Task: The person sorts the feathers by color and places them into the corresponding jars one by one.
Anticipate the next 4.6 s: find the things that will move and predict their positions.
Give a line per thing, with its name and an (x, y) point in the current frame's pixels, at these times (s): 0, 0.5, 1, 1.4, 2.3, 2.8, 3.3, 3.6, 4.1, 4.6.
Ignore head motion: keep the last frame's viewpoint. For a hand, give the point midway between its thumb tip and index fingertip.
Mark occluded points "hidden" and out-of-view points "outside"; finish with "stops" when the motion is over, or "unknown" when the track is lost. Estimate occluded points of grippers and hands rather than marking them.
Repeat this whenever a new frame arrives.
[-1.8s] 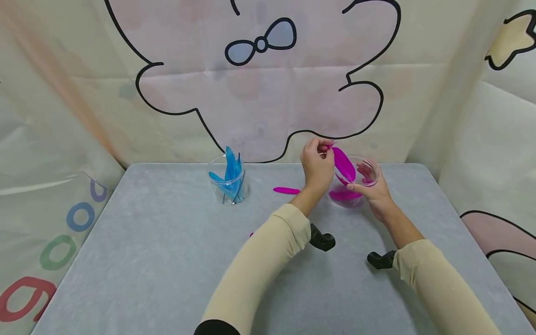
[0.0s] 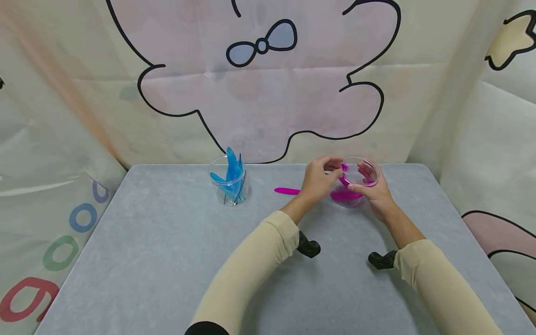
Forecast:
large fluffy magenta feather: hidden (251, 261) (251, 261) (251, 261) (251, 262) (252, 258) (264, 247) (280, 235) (306, 206) (321, 180)
left hand: (347, 165) (318, 187) (286, 209) (271, 225) (261, 238) (264, 234) (277, 222) (288, 207) (304, 180) (311, 157)

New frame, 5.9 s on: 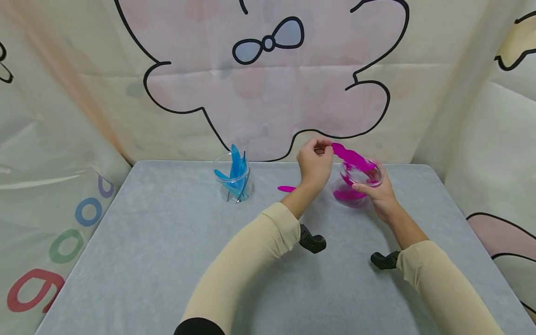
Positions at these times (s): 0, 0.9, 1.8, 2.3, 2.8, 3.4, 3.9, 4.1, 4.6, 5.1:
large fluffy magenta feather: (353, 159) (359, 179) (356, 185) hidden hidden hidden hidden hidden hidden hidden
slim magenta feather: (281, 236) (281, 236) (281, 236) (281, 236) (281, 236) (281, 236) (281, 235) (282, 236) (290, 233) (299, 225)
left hand: (336, 144) (359, 167) (356, 175) (317, 187) (292, 205) (290, 213) stops

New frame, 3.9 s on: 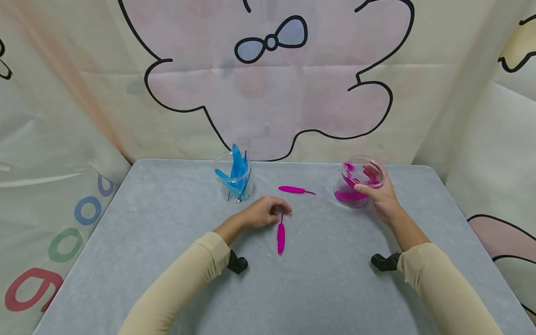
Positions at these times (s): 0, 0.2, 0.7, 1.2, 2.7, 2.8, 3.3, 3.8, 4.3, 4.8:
slim magenta feather: (281, 235) (283, 237) (291, 234) (300, 225) (336, 164) (338, 162) (353, 161) (360, 172) (362, 181) hidden
left hand: (289, 217) (289, 218) (288, 218) (291, 217) (321, 155) (325, 154) (343, 153) (358, 162) (365, 168) (365, 172)

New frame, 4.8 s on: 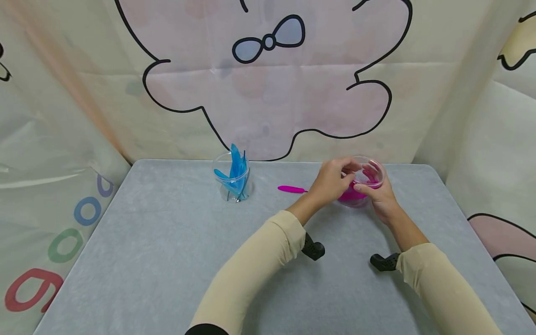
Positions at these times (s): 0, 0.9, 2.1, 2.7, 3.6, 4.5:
slim magenta feather: (294, 190) (294, 190) (294, 189) (295, 186) (306, 173) hidden
left hand: (363, 171) (312, 173) (290, 187) (288, 184) (298, 164) unknown

